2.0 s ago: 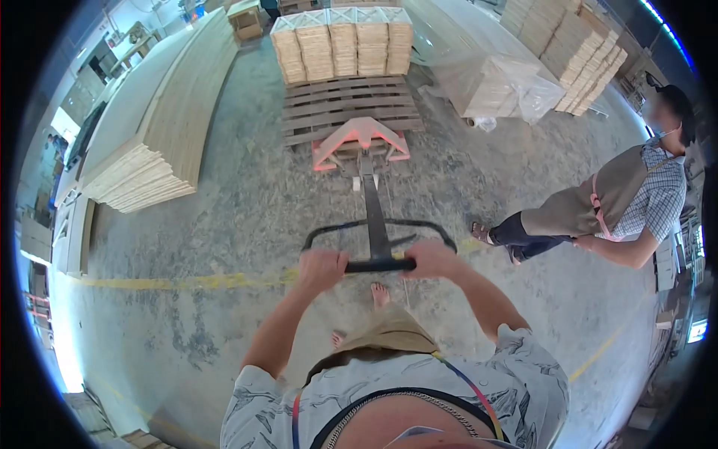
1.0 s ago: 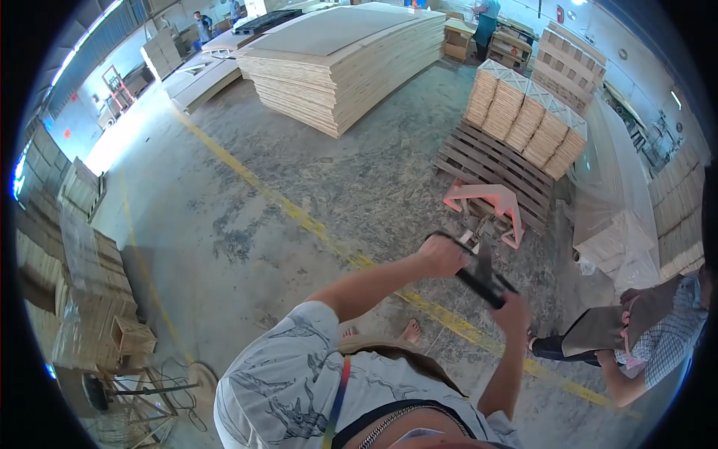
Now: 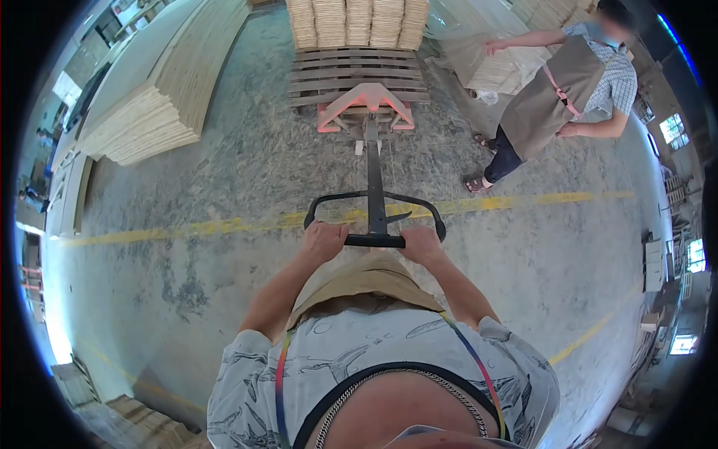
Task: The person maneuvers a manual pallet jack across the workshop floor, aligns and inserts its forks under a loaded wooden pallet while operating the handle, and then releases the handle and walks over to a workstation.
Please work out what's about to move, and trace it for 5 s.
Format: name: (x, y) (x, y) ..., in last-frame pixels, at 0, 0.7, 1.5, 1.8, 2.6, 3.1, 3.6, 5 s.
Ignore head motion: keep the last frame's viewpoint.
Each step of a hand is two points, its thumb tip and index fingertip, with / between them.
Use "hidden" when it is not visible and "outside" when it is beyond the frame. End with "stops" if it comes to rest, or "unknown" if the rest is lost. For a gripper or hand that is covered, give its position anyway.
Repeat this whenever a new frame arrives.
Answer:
red manual pallet jack: (370, 128) (367, 184) (382, 222) (395, 214) (386, 255) (395, 219) (407, 179) (349, 137)
wooden pallet loaded with stacked panels: (358, 51) (357, 83) (382, 122) (401, 103) (384, 106) (393, 66) (406, 50) (332, 47)
left hand: (353, 226)/(343, 238) (336, 301)/(327, 305) (349, 342)/(340, 350) (348, 341)/(337, 351) (330, 347)/(314, 354) (307, 252)/(289, 271) (297, 107)/(278, 133) (436, 36)/(427, 45)
right hand: (405, 246)/(411, 242) (392, 319)/(399, 314) (417, 359)/(428, 345) (427, 356)/(435, 341) (437, 375)/(452, 355) (470, 313)/(473, 282) (481, 190)/(487, 188) (475, 185)/(467, 201)

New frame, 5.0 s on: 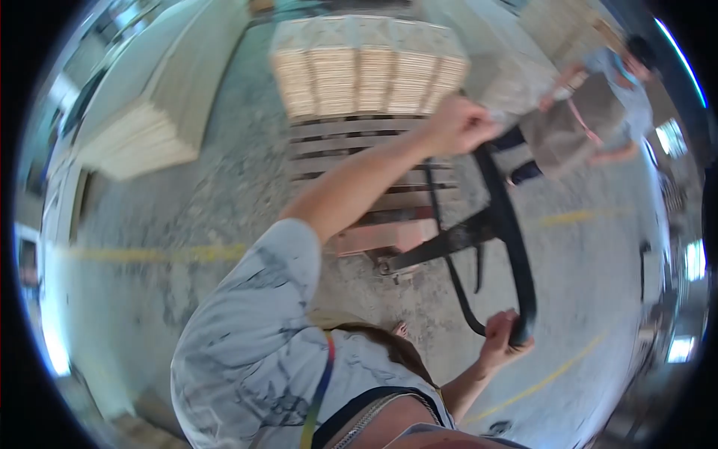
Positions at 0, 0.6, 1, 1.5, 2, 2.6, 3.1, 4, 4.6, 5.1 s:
red manual pallet jack: (393, 253) (493, 274) (540, 261) (549, 224) (556, 194) (559, 175) (499, 190) (440, 179) (376, 176) (310, 152)
wooden pallet loaded with stacked panels: (368, 121) (481, 158) (533, 159) (526, 124) (517, 105) (538, 99) (480, 116) (410, 87) (353, 101) (353, 101)
left hand: (501, 126)/(487, 132) (532, 138)/(520, 144) (544, 131)/(531, 140) (561, 143)/(551, 149) (574, 163)/(569, 168) (584, 191)/(562, 195) (575, 158)/(561, 162) (534, 147)/(519, 142) (423, 110)/(422, 107) (287, 156)/(282, 149)
right hand: (516, 311)/(506, 325) (557, 287)/(554, 292) (582, 255)/(580, 262) (598, 233)/(598, 237) (598, 189)/(599, 192) (559, 108)/(560, 111) (496, 64)/(497, 66) (488, 58)/(490, 64) (546, 135)/(541, 141) (482, 279)/(474, 285)

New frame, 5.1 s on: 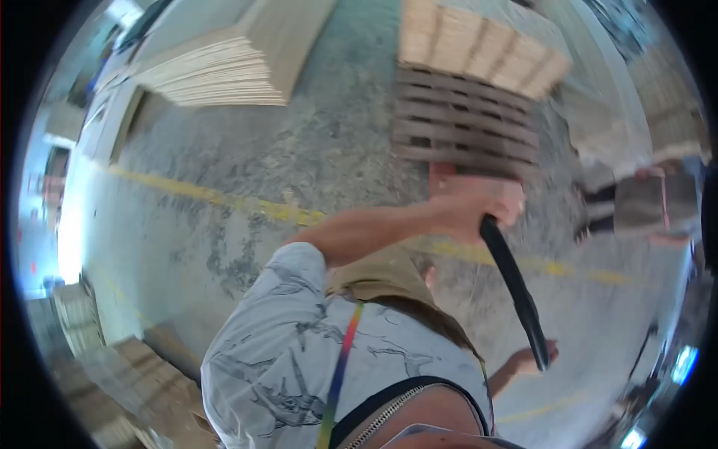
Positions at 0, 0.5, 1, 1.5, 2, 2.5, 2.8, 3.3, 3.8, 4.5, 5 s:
red manual pallet jack: (485, 208) (502, 249) (514, 261) (482, 264) (514, 299) (505, 348) (482, 365) (471, 359) (489, 364) stops
left hand: (492, 235)/(492, 229) (453, 255)/(440, 252) (434, 265)/(421, 261) (423, 269)/(409, 266) (439, 291)/(422, 292) (452, 355)/(438, 360) (437, 376)/(425, 380) (406, 402)/(398, 403) (421, 408)/(414, 404) stops
right hand: (558, 346)/(551, 346) (524, 348)/(518, 351) (510, 353)/(505, 357) (501, 361)/(497, 363) (504, 370)/(507, 369) (516, 409)/(526, 395) (495, 412)/(505, 405) (452, 425)/(465, 411) (454, 426)/(463, 400) (459, 414)/(465, 406) (460, 415)/(466, 408)

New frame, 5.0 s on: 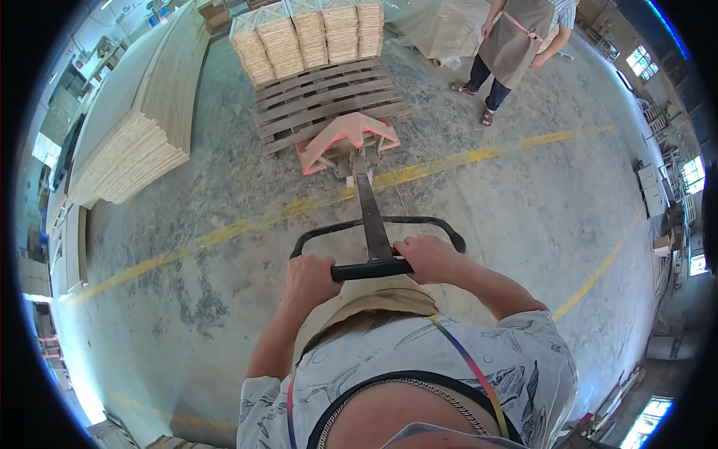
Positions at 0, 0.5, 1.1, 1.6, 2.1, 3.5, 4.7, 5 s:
red manual pallet jack: (357, 155) (358, 155) (359, 153) (342, 178) (347, 174) (337, 172) (307, 201) (344, 202)
left hand: (345, 275)/(335, 274) (345, 277)/(335, 276) (345, 277)/(336, 276) (347, 292)/(341, 287) (353, 290)/(345, 289) (353, 305)/(345, 300) (280, 352)/(261, 291) (271, 312)/(244, 246)
right hand: (411, 267)/(412, 255) (414, 271)/(409, 257) (416, 271)/(412, 258) (418, 282)/(410, 265) (418, 281)/(412, 266) (429, 287)/(425, 261) (508, 78)/(511, 88) (560, 102)/(551, 115)

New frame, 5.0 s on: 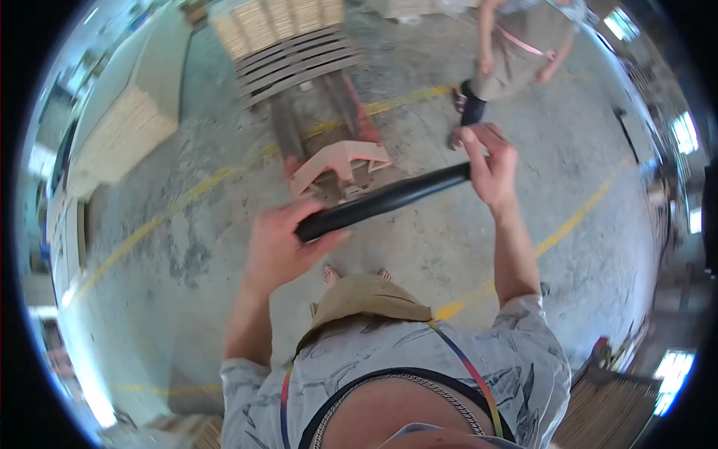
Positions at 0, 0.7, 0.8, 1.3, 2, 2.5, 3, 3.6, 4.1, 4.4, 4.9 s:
red manual pallet jack: (343, 174) (369, 164) (355, 165) (370, 203) (427, 228) (458, 249) stops
left hand: (341, 236)/(328, 212) (328, 204)/(330, 205) (361, 222)/(358, 227) (476, 316)/(465, 312) (562, 324)/(561, 295) (467, 378)/(478, 363) (456, 408)/(460, 400) (462, 423)/(460, 416) outside outside outside
right hand: (468, 133)/(465, 136) (477, 245)/(471, 247) (463, 264)/(457, 268) (446, 317)/(440, 314) (490, 353)/(488, 348) (448, 383)/(445, 381) (433, 406)/(426, 405) (437, 445)/(431, 440) outside outside unknown

